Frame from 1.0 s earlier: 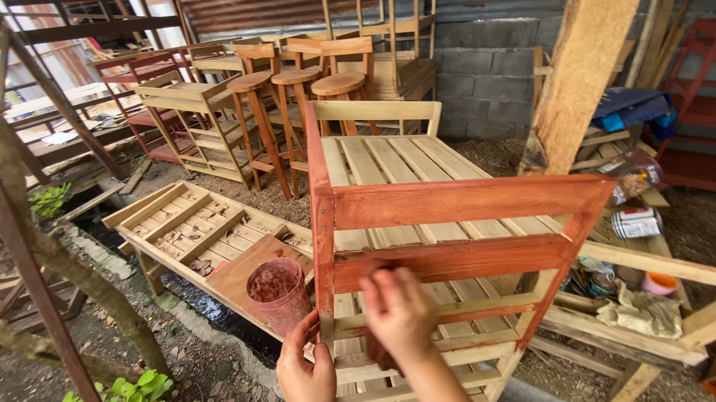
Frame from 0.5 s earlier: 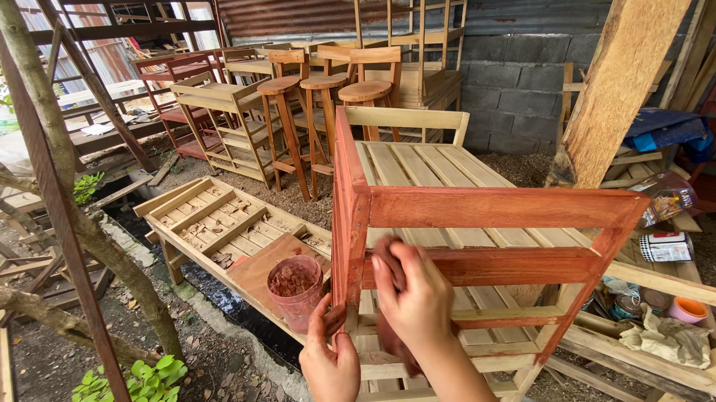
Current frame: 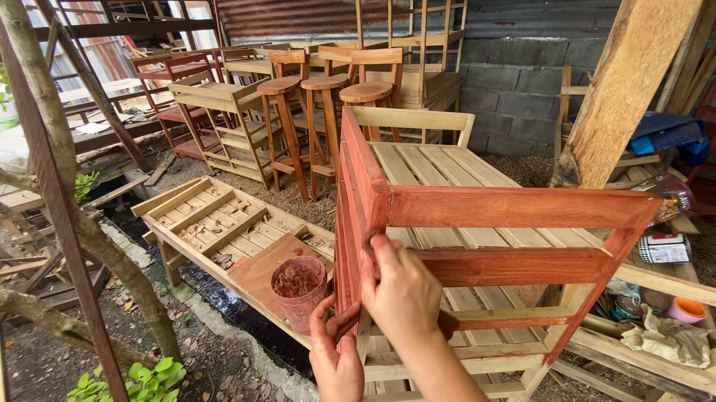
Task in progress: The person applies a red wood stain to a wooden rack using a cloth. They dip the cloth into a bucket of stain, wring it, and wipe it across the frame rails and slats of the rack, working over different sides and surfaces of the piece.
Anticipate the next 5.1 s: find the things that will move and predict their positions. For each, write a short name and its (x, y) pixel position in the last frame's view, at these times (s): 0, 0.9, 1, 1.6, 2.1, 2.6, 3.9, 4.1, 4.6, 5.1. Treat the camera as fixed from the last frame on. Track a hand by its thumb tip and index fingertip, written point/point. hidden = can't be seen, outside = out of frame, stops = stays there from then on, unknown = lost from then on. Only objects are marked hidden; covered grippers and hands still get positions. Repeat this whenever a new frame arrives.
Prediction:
red-stained cloth: (406, 301) (360, 391) (362, 391) (373, 367) (358, 384) (369, 318) (401, 385) (394, 388) (385, 393) (388, 392)
left hand: (347, 336)/(332, 298) (329, 385)/(331, 358) (332, 388)/(334, 361) (335, 374)/(333, 348) (332, 372)/(332, 345) (336, 362)/(336, 337) (328, 361)/(330, 341) (329, 369)/(327, 338) (353, 367)/(354, 352) (368, 365)/(372, 369)
right hand: (367, 253)/(376, 242) (357, 399)/(361, 387) (357, 399)/(361, 385) (369, 308)/(377, 301) (355, 387)/(361, 375) (364, 290)/(374, 283) (401, 333)/(397, 337) (391, 331)/(387, 338) (376, 343)/(369, 345) (384, 352)/(385, 355)

